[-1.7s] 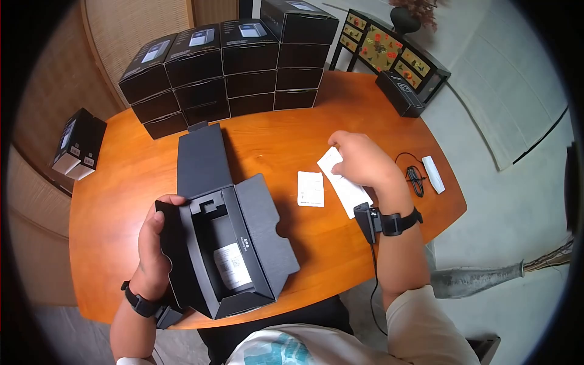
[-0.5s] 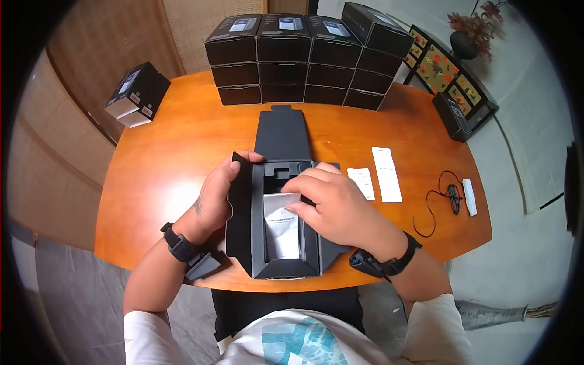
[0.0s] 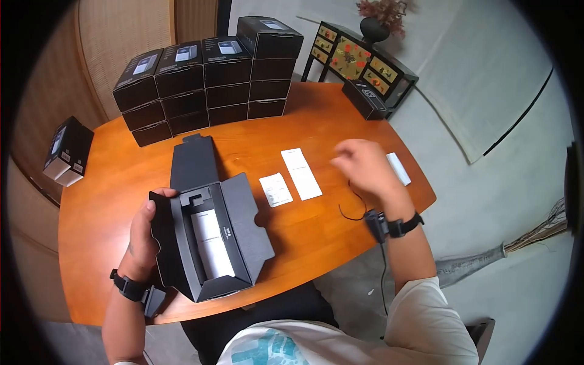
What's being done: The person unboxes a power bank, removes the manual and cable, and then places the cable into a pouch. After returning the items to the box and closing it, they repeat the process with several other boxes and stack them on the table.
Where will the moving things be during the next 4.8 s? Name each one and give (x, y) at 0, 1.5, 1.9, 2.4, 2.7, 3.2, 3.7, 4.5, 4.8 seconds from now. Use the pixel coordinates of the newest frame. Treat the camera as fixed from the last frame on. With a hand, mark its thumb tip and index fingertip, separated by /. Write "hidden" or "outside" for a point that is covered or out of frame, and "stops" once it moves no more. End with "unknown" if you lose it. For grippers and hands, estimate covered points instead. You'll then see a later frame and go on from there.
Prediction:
black inner box with smiley lid: (209, 239) (207, 241) (206, 240) (204, 242) (207, 239) (210, 241) (207, 240) (189, 251) (193, 259)
white soft pouch: (399, 169) (413, 148) (316, 165) (204, 238) (205, 237) hidden hidden hidden hidden
left hand: (150, 201)/(174, 196) (149, 200)/(172, 196) (150, 198)/(174, 195) (149, 199)/(173, 195) (152, 203)/(173, 197) (189, 218)/(174, 177) (167, 219)/(176, 213) (166, 224)/(176, 207) (172, 236)/(181, 218)
right hand: (338, 161)/(340, 153) (415, 155)/(417, 131) (317, 164)/(307, 150) (205, 243)/(198, 230) (207, 214)/(201, 202) (214, 204)/(206, 192) (221, 209)/(218, 204) (224, 300)/(189, 215) (227, 287)/(190, 218)

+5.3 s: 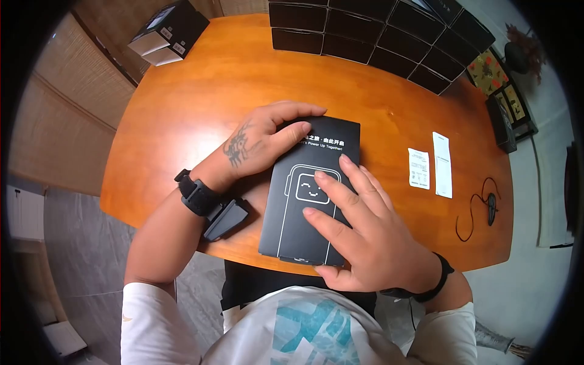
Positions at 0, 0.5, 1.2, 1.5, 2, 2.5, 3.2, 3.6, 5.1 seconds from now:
black inner box with smiley lid: (310, 193) (316, 181) (340, 173) (339, 161) (337, 162) (377, 143) (384, 129) (380, 132) (336, 181)
black printed 130W box sleeve: (164, 27) (164, 27) (164, 27) (167, 23) (213, 20) (258, 79) (262, 87) (265, 92) (315, 124)
left hand: (307, 127)/(320, 115) (304, 122)/(313, 106) (264, 117)/(275, 109) (166, 33)/(169, 28) (192, 29)/(208, 16) (241, 38)/(240, 23) (217, 63)/(218, 53) (215, 65)/(214, 56) (298, 107)/(297, 74)
right hand: (326, 268)/(312, 218) (324, 259)/(317, 239) (344, 249)/(358, 179) (348, 234)/(358, 171) (352, 235)/(362, 168) (379, 207)/(399, 146) (385, 189)/(411, 132) (388, 189)/(412, 128) (351, 182)/(363, 124)

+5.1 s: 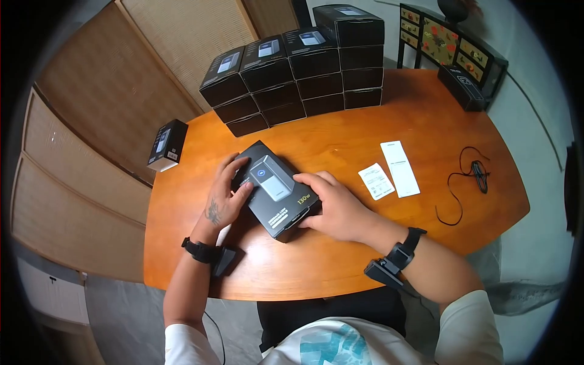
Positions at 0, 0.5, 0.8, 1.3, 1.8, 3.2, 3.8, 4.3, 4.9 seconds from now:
black inner box with smiley lid: (461, 89) (461, 89) (461, 89) (461, 89) (461, 89) (461, 89) (461, 89) (459, 84) (413, 124)
black printed 130W box sleeve: (272, 189) (271, 178) (279, 173) (267, 179) (264, 39) (305, 29) stops
left hand: (251, 183)/(244, 159) (251, 167)/(252, 158) (268, 176)/(265, 161) (262, 205)/(264, 192) (236, 47)/(252, 50) (160, 157)/(150, 155) (233, 164)/(233, 159) (240, 171)/(241, 165) (247, 175)/(250, 166)
right hand: (303, 221)/(295, 177) (299, 224)/(289, 193) (304, 217)/(298, 188) (300, 228)/(292, 202) (299, 222)/(294, 196) (298, 228)/(296, 222) (318, 223)/(316, 210) (459, 90)/(475, 83) (445, 124)/(440, 102)

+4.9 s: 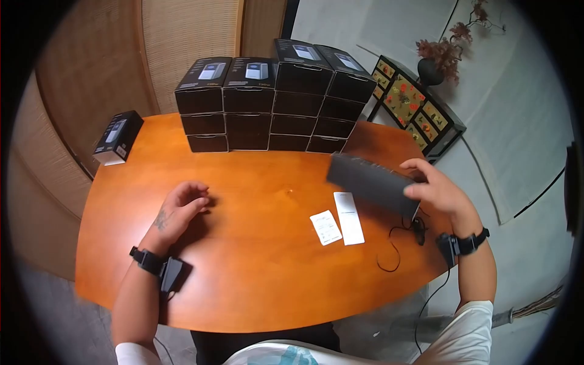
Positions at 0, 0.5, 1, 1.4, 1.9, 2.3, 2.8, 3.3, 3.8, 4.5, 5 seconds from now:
black inner box with smiley lid: (374, 184) (244, 219) (233, 231) (235, 265) (237, 266) (243, 264) (235, 265) (239, 270) (243, 270) (240, 271) (239, 271)
small white printed card: (326, 227) (326, 227) (326, 227) (326, 227) (326, 227) (322, 225) (316, 223) (243, 287) (248, 286) stops
white folded manual: (349, 218) (349, 218) (349, 218) (349, 218) (349, 218) (349, 218) (349, 218) (349, 218) (347, 217) (287, 225) (331, 234)
left hand: (203, 200)/(207, 190) (228, 236)/(224, 188) (198, 191)/(201, 178) (225, 203)/(228, 193) (235, 214)/(206, 185) (210, 209)/(195, 176) (198, 208)/(214, 189) (206, 211)/(223, 189) stops
right hand: (405, 191)/(402, 168) (259, 254)/(273, 196) (294, 226)/(288, 188) (255, 297)/(242, 276) (264, 269)/(279, 260) (298, 230)/(303, 217) (305, 217)/(308, 209) (255, 297)/(234, 285) (347, 210)/(357, 197) (296, 232)/(312, 191) (366, 229)/(394, 176)

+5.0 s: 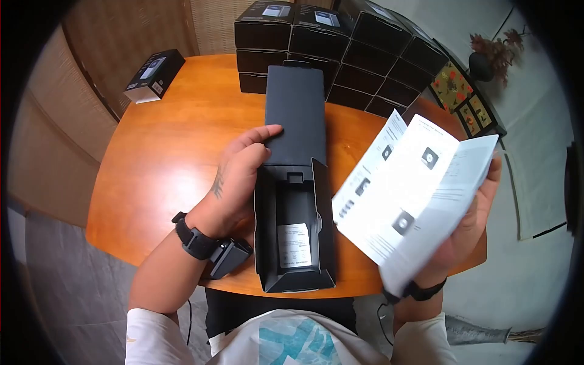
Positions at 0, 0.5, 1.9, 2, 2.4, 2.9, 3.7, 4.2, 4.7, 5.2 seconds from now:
white folded manual: (411, 196) (328, 207) (299, 231) (303, 226) (298, 231) stops
coiled black cable: (458, 218) (458, 218) (458, 218) (458, 218) (458, 218) (459, 213) (476, 214) (299, 234) stops
thin black twist tie: (436, 231) (436, 231) (436, 231) (436, 231) (436, 231) (436, 231) (436, 231) (436, 231) (421, 197) (428, 210)
right hand: (463, 193)/(479, 149) (324, 193)/(328, 161) (306, 212)/(301, 194) (308, 210)/(302, 186) (362, 226)/(356, 195) (462, 218)/(462, 196) (493, 223)/(497, 150) (323, 230)/(320, 209) (424, 217)/(421, 206) (436, 206)/(440, 206)

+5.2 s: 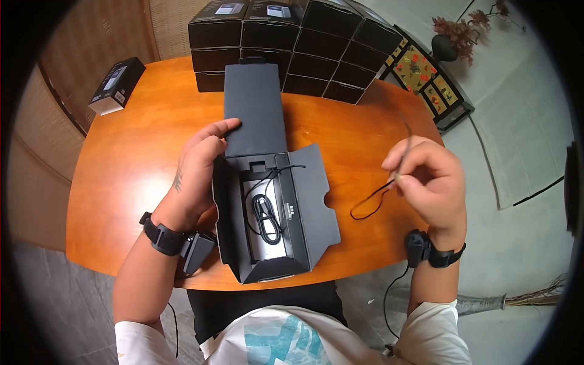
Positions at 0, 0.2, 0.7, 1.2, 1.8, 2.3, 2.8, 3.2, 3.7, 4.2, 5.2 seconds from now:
black inner box with smiley lid: (266, 215) (264, 217) (263, 216) (263, 216) (260, 219) (261, 222) (260, 220) (261, 224) (270, 226) (282, 226) (264, 202)
thin black twist tie: (391, 181) (422, 173) (276, 183) (274, 180) (274, 182) (257, 192) (257, 192) (257, 192) hidden hidden hidden
left hand: (223, 143)/(246, 123) (222, 141)/(242, 125) (222, 143)/(243, 122) (224, 143)/(244, 123) (226, 144)/(247, 125) (225, 143)/(244, 123) (225, 143)/(244, 123) (240, 132)/(249, 126) (252, 160)/(236, 106) (242, 186)/(267, 184) (227, 158)/(249, 152)
right hand: (399, 175)/(403, 175) (475, 176)/(475, 180) (304, 206)/(297, 196) (291, 193)/(284, 181) (293, 174)/(291, 170) (305, 198)/(295, 191) (311, 213)/(283, 212) (317, 155)/(313, 148) (285, 207)/(286, 159) (296, 171)/(303, 136) (279, 261)/(272, 250)

